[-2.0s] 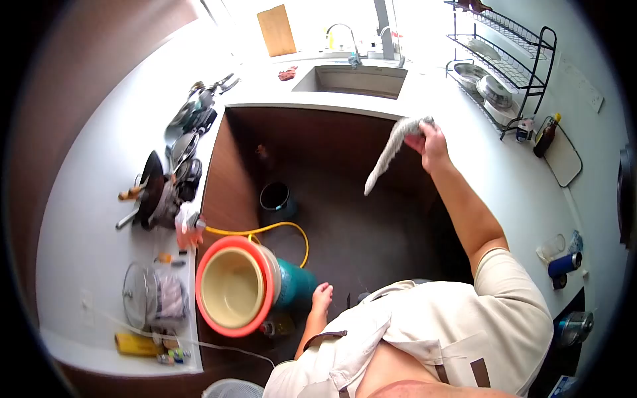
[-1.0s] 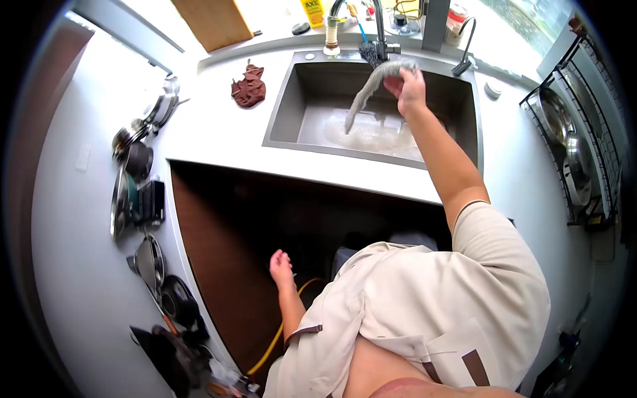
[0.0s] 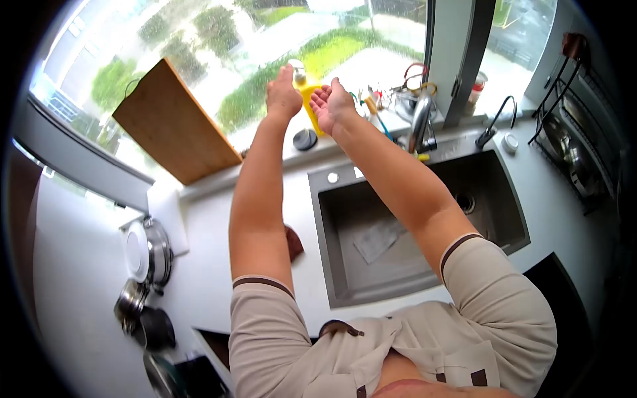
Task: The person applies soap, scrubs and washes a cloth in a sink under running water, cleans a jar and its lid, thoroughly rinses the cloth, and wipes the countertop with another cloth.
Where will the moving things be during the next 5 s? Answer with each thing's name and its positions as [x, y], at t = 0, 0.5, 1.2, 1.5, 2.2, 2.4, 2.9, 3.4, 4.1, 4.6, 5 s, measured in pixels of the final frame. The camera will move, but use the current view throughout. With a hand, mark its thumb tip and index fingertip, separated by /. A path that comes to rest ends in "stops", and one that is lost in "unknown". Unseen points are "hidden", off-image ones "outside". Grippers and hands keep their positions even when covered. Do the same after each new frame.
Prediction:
grey dishcloth: [378, 240] [378, 240] [378, 240] [378, 240] [378, 240] [378, 240] [378, 240] [391, 232] [397, 226] [386, 231] [393, 229]
left hand: [295, 90]/[289, 65] [294, 75]/[296, 65] [297, 77]/[298, 68] [296, 76]/[299, 67] [295, 73]/[295, 75] [298, 73]/[301, 71] [328, 165]/[327, 161] [385, 253]/[376, 235] [384, 252]/[376, 234] [396, 246]/[384, 231] [387, 253]/[380, 234]
right hand: [336, 78]/[320, 87] [321, 67]/[302, 70] [327, 68]/[309, 71] [326, 68]/[311, 69] [324, 69]/[311, 69] [325, 68]/[312, 67] [396, 225]/[390, 226] [404, 223]/[405, 207] [416, 199]/[422, 185] [389, 223]/[389, 211] [429, 132]/[432, 125]

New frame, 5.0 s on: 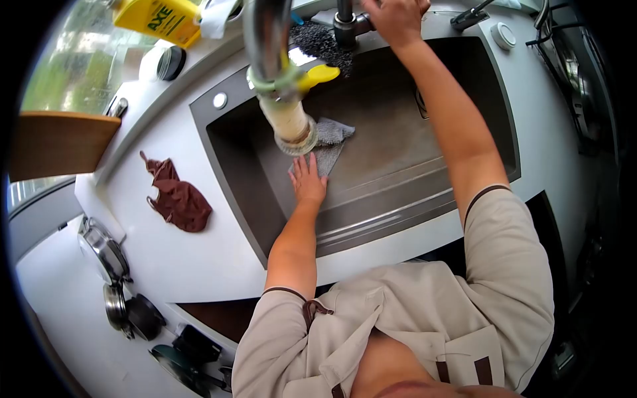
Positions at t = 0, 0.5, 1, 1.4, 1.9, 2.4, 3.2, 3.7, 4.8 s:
grey dishcloth: [329, 142] [328, 150] [318, 151] [304, 150] [312, 156] [308, 160] [304, 166] [308, 186] [317, 173]
left hand: [325, 178]/[311, 155] [313, 143]/[305, 133] [310, 151]/[305, 145] [312, 167]/[294, 150] [320, 170]/[308, 158] [321, 171]/[305, 153] [323, 168]/[311, 151] [311, 163]/[305, 148] [323, 173]/[295, 158]
right hand: [362, 4]/outside outside [375, 6]/outside [303, 146]/[296, 135] [292, 169]/[292, 160] [297, 171]/[296, 161] [289, 162]/[295, 155] [311, 174]/[306, 171] [315, 177]/[318, 168]

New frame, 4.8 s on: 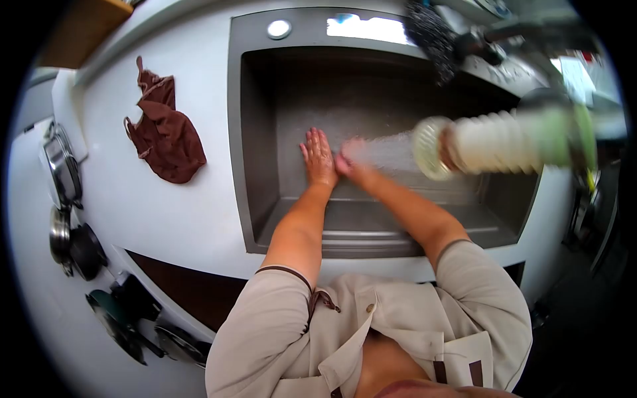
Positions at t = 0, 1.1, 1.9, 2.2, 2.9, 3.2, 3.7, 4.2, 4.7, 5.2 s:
grey dishcloth: [337, 159] [326, 141] [324, 149] [324, 144] [323, 152] [339, 150] [356, 157] [349, 127] [338, 134] [348, 147]
left hand: [340, 160]/[320, 133] [338, 158]/[322, 132] [337, 157]/[324, 133] [338, 157]/[322, 131] [339, 160]/[324, 131] [343, 159]/[327, 132] [351, 162]/[341, 148] [346, 171]/[335, 138] [347, 155]/[337, 135] [351, 152]/[340, 130]
right hand: [335, 163]/[341, 154] [314, 127]/[315, 122] [319, 149]/[325, 139] [313, 121]/[315, 113] [312, 136]/[314, 130] [334, 130]/[337, 120] [365, 144]/[369, 133] [355, 117]/[368, 96] [321, 103]/[329, 94] [336, 156]/[337, 147]

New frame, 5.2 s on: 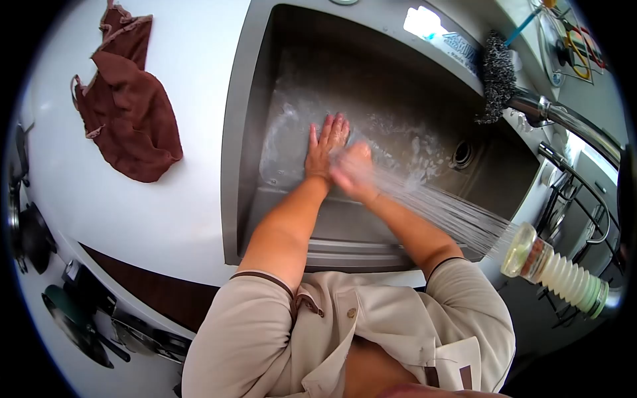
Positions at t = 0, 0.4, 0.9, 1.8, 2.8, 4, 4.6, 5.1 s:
grey dishcloth: [347, 144] [346, 152] [332, 136] [371, 192] [347, 188] [344, 127] [321, 153] [323, 133]
left hand: [350, 150]/[342, 123] [347, 149]/[341, 123] [348, 151]/[343, 123] [346, 190]/[349, 193] [349, 147]/[363, 157] [338, 165]/[332, 120] [336, 153]/[327, 125] [333, 163]/[328, 129]
right hand: [332, 152]/[335, 142] [330, 177]/[331, 166] [329, 115]/[337, 113] [406, 173]/[369, 172] [351, 155]/[351, 147] [350, 112]/[364, 102] [319, 141]/[321, 133] [311, 105]/[315, 102]

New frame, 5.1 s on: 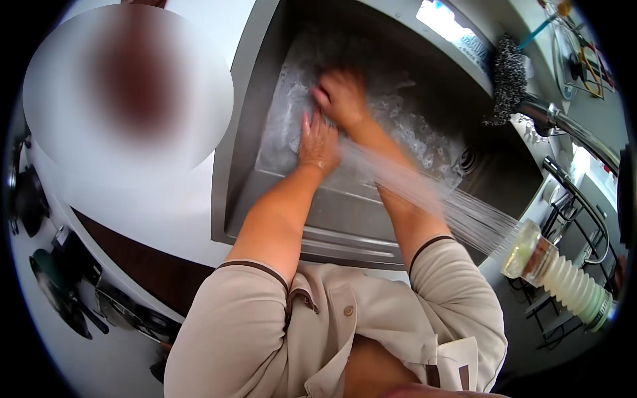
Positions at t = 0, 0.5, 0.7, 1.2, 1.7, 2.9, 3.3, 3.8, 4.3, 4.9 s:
grey dishcloth: [326, 119] [335, 134] [321, 109] [353, 135] [387, 166] [401, 165] stops
clear jar of white powder: hidden hidden hidden [593, 150] [593, 150] [593, 150] [593, 150] [593, 150] [598, 160] [493, 275]
red jar lid: hidden hidden hidden [609, 165] [609, 165] [609, 165] [609, 165] [609, 165] [615, 182] [520, 301]
white rubber glove: hidden hidden hidden [619, 180] [619, 180] [619, 180] [620, 186] [612, 168] hidden hidden
left hand: [334, 151]/[333, 117] [334, 132]/[332, 110] [334, 143]/[325, 118] [339, 116]/[344, 110] [381, 189]/[378, 171] [390, 195]/[392, 176] [405, 201]/[400, 187] [407, 203]/[402, 191] [442, 213]/[439, 199] [491, 312]/[503, 274]
right hand: [317, 89]/[322, 86] [322, 138]/[332, 140] [317, 83]/[322, 82] [347, 136]/[351, 123] [415, 175]/[422, 157] [599, 233]/[604, 225] [604, 215]/[612, 204] [612, 187]/[611, 188] [609, 188]/[616, 173] [520, 306]/[532, 289]

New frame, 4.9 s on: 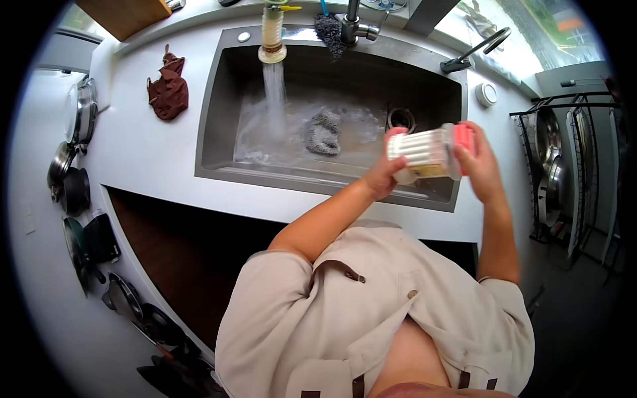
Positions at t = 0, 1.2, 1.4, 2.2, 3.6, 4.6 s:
clear jar of white powder: [420, 155] [285, 141] [289, 139] [291, 141] [446, 140] [455, 17]
red jar lid: [463, 149] [402, 154] [407, 155] [409, 154] [466, 149] [476, 9]
left hand: [408, 161]/[403, 128] [267, 130]/[273, 132] [272, 129]/[278, 135] [272, 129]/[277, 136] [424, 162]/[408, 121] [336, 137]/[326, 132]
right hand: [455, 146]/[462, 126] [395, 174]/[397, 146] [398, 176]/[405, 146] [401, 174]/[408, 143] [463, 139]/[461, 131] [455, 99]/[444, 107]

